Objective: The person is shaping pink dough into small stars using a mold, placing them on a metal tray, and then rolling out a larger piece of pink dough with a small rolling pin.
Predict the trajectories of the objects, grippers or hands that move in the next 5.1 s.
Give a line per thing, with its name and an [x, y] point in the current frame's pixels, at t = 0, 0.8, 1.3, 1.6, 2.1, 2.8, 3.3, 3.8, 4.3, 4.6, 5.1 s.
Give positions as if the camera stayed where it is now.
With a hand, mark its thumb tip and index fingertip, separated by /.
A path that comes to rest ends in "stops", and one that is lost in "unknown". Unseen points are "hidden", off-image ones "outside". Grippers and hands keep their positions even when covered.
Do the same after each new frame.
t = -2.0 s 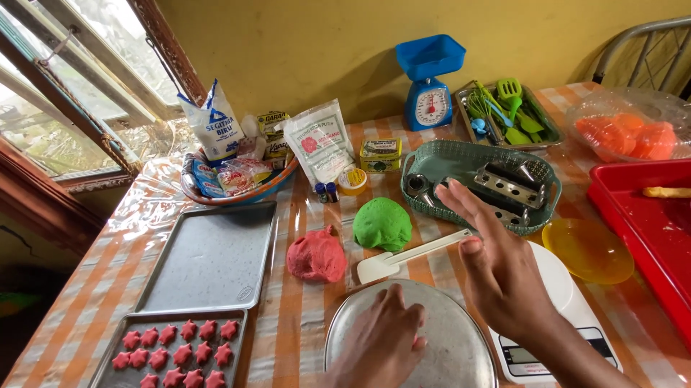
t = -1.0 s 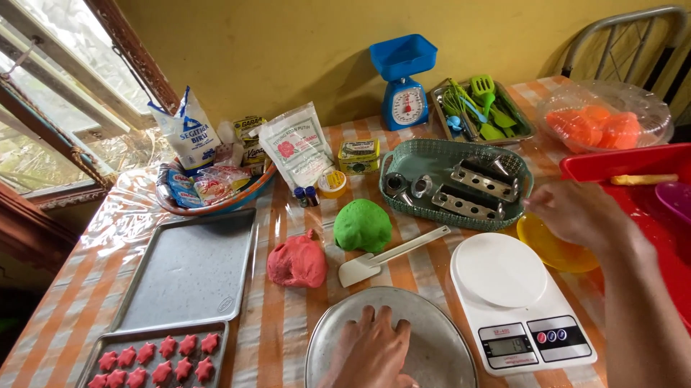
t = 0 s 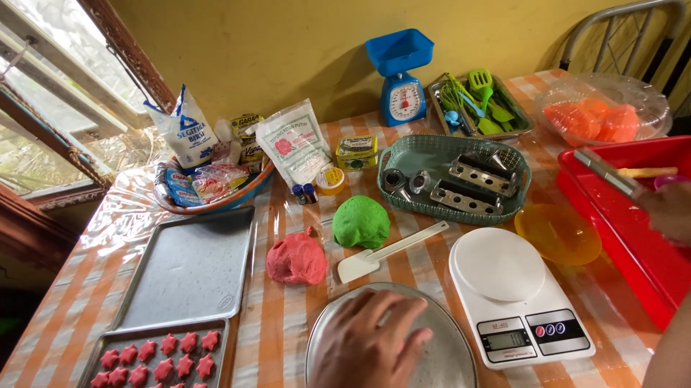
small steel rolling pin: [632, 188] [408, 325] [378, 336] [379, 341] [386, 347] [383, 352] [382, 341] [381, 333] [381, 320] [381, 322] [388, 356]
small piece of pink dough: hidden [383, 354] [378, 347] [380, 348] [383, 351] [382, 349] [382, 347] [378, 341] stops
left hand: [428, 331]/[421, 303] [352, 355]/[340, 330] [347, 353]/[325, 343] [352, 359]/[341, 339] [360, 375]/[334, 361] [356, 381]/[336, 361] [353, 364]/[342, 324] [340, 337]/[335, 338] [346, 340]/[339, 317] [343, 343]/[340, 328] [362, 386]/[346, 366]
right hand: [631, 189]/[639, 219] [404, 347]/[388, 321] [406, 347]/[394, 326] [407, 355]/[403, 337] [418, 357]/[415, 342] [414, 359]/[416, 348] [410, 350]/[402, 336] [416, 342]/[415, 330] [414, 325]/[398, 304] [417, 331]/[401, 316] [425, 358]/[428, 353]

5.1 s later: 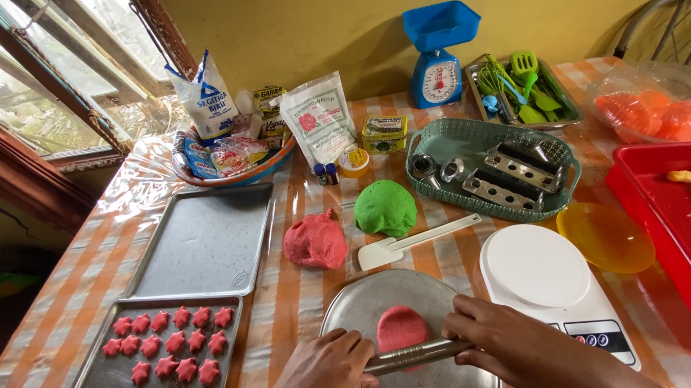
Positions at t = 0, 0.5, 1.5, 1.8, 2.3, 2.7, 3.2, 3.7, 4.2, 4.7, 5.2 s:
small steel rolling pin: [412, 355] [411, 345] [408, 346] [409, 349] [406, 339] [403, 335] [403, 330] [399, 322] [397, 314] [405, 325] [401, 316]
left hand: [381, 382]/[365, 359] [372, 370]/[362, 337] [372, 368]/[365, 338] [373, 375]/[362, 346] [371, 368]/[363, 331] [366, 362]/[359, 341] [365, 364]/[359, 330] [361, 338]/[359, 327] [362, 331]/[355, 318] [369, 344]/[362, 327] [366, 331]/[360, 318]
right hand: [455, 361]/[459, 357] [453, 357]/[430, 332] [449, 356]/[435, 332] [449, 358]/[452, 346] [443, 352]/[423, 328] [444, 343]/[432, 329] [441, 348]/[429, 317] [436, 329]/[428, 310] [436, 322]/[428, 304] [444, 335]/[431, 308] [436, 322]/[430, 309]

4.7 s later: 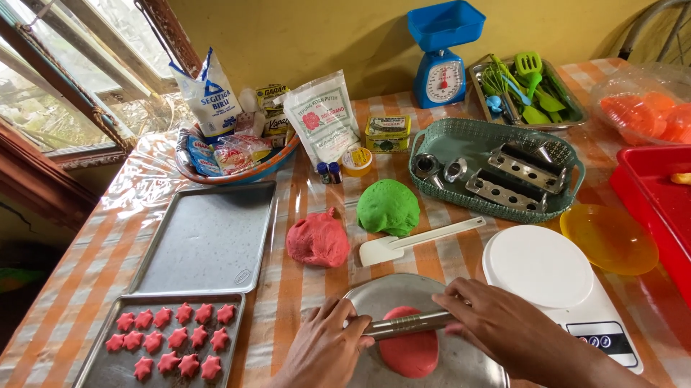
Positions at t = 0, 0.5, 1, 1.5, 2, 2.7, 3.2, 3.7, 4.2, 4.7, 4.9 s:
small steel rolling pin: [408, 323] [405, 315] [404, 305] [405, 335] [413, 352] [410, 340] [408, 333] [407, 324] [404, 314] [400, 301] [405, 322]
left hand: [372, 341]/[365, 325] [369, 329]/[363, 315] [366, 321]/[364, 301] [374, 358]/[370, 334] [376, 372]/[368, 354] [374, 360]/[365, 341] [372, 355]/[362, 336] [371, 347]/[364, 323] [370, 341]/[362, 307] [362, 320]/[363, 298] [366, 342]/[367, 319]
right hand: [447, 333]/[434, 307] [439, 321]/[434, 308] [445, 314]/[431, 292] [461, 346]/[434, 329] [462, 359]/[459, 356] [455, 350]/[456, 340] [449, 344]/[445, 329] [451, 344]/[443, 320] [446, 327]/[432, 293] [447, 307]/[432, 289] [454, 331]/[439, 318]

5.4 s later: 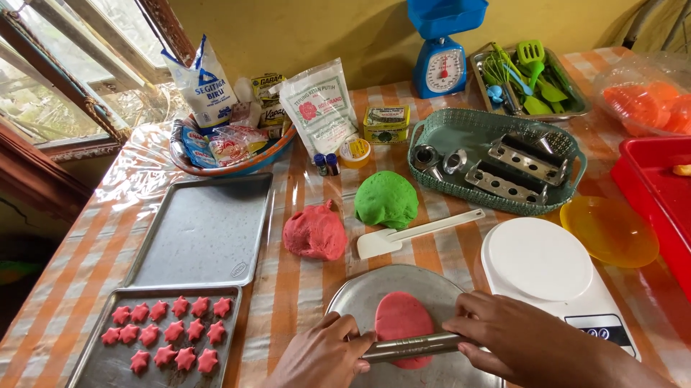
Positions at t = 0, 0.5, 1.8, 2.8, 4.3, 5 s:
small steel rolling pin: [410, 346] [411, 345] [411, 355] [408, 334] [408, 331] [406, 326]
left hand: [368, 372]/[373, 343] [373, 362]/[367, 347] [372, 386]/[363, 353] [371, 347]/[367, 337] [374, 354]/[364, 333] [370, 352]/[358, 331]
right hand: [460, 350]/[450, 344] [447, 349]/[434, 332] [461, 369]/[462, 350] [449, 342]/[444, 330] [450, 343]/[447, 328] [447, 335]/[442, 318]

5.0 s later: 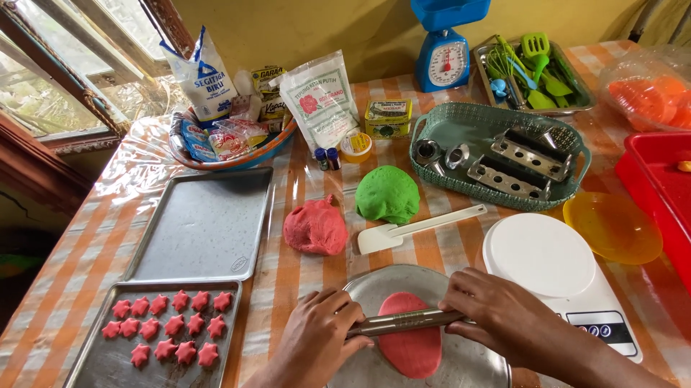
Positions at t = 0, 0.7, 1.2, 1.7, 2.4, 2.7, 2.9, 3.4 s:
small steel rolling pin: [406, 321] [405, 312] [403, 302] [399, 293] [404, 325] [405, 329] [406, 326] [405, 318]
left hand: [370, 346]/[358, 325] [370, 333]/[363, 312] [369, 333]/[364, 299] [362, 319]/[362, 281] [364, 350]/[362, 324] [366, 355]/[358, 329] [369, 353]/[365, 319] [363, 337]/[357, 327]
right hand: [447, 330]/[442, 313] [446, 322]/[440, 304] [444, 316]/[428, 282] [445, 301]/[425, 268] [457, 333]/[432, 311] [458, 337]/[429, 312] [457, 328]/[429, 301] [450, 327]/[435, 301]

